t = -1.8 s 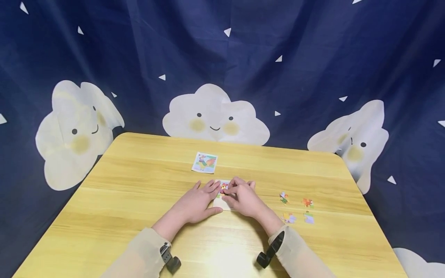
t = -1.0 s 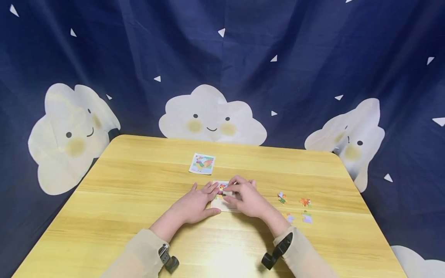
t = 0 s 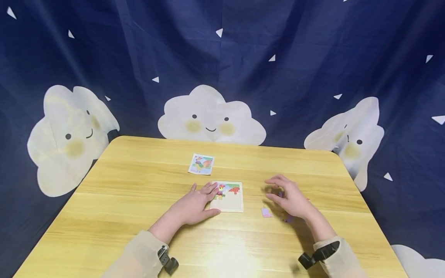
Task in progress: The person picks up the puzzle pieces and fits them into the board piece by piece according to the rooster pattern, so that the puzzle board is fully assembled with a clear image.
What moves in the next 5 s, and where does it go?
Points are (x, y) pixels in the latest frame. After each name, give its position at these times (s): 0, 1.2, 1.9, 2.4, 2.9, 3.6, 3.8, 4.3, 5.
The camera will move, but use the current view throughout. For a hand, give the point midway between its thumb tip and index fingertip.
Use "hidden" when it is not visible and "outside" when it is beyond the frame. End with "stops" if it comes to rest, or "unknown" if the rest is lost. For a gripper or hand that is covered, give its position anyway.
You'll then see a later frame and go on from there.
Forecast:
green and blue puzzle piece: (280, 194) (283, 195) (281, 192) (278, 190) (270, 188) (250, 190) (244, 191) (233, 192) (227, 194)
right hand: (264, 190) (280, 195) (280, 195) (277, 192) (271, 189) (250, 193) (245, 192) (235, 193) (228, 196)

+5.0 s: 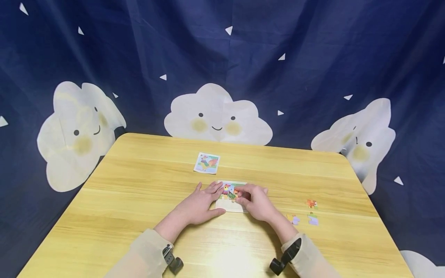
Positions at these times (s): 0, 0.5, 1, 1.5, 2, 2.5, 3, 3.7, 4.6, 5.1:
left hand: (223, 200) (223, 200) (229, 201) (229, 201) (230, 201) (230, 201) (230, 201) (238, 196) unknown
right hand: (233, 196) (232, 196) (231, 195) (230, 197) (232, 197) (239, 195) (246, 194) (240, 189) stops

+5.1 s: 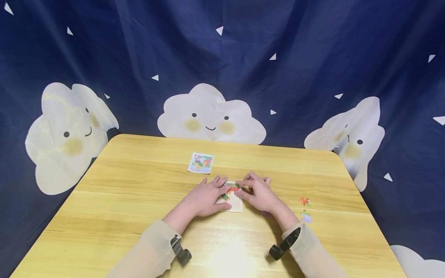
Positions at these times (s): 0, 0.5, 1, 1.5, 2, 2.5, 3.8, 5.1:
orange-red puzzle piece: (305, 202) (305, 202) (305, 202) (306, 203) (304, 203) (301, 201) (255, 192) (232, 194)
left hand: (230, 196) (220, 198) unknown
right hand: (235, 189) (266, 195) (297, 199) (302, 202) (301, 205) (298, 201) (252, 195) (229, 197)

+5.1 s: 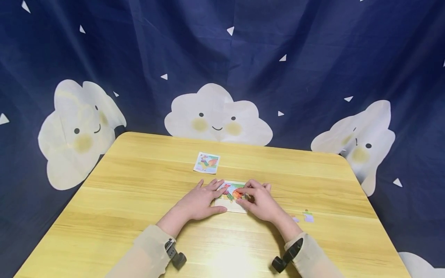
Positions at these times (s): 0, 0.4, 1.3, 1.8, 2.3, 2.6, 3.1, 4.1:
left hand: (227, 199) (237, 204) (237, 204) (223, 201) (223, 201) unknown
right hand: (235, 198) (235, 197) (240, 197) (240, 198) (242, 198) (253, 199) (268, 212) (269, 217)

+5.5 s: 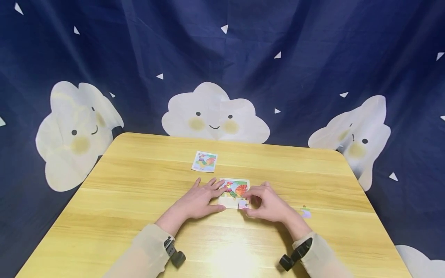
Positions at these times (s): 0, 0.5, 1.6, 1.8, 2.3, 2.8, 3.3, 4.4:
lavender and pink corner puzzle piece: (243, 204) (229, 200) stops
right hand: (242, 207) (226, 202) stops

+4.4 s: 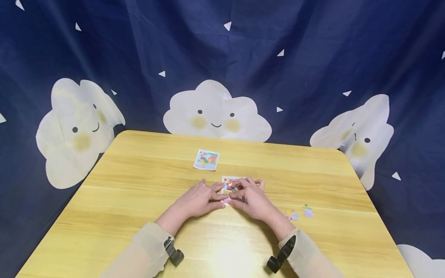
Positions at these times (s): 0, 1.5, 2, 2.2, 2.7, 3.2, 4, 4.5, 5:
right hand: (227, 201) (226, 199) (235, 199) (243, 199) (268, 205) (287, 212) (289, 219) (286, 218) (283, 215)

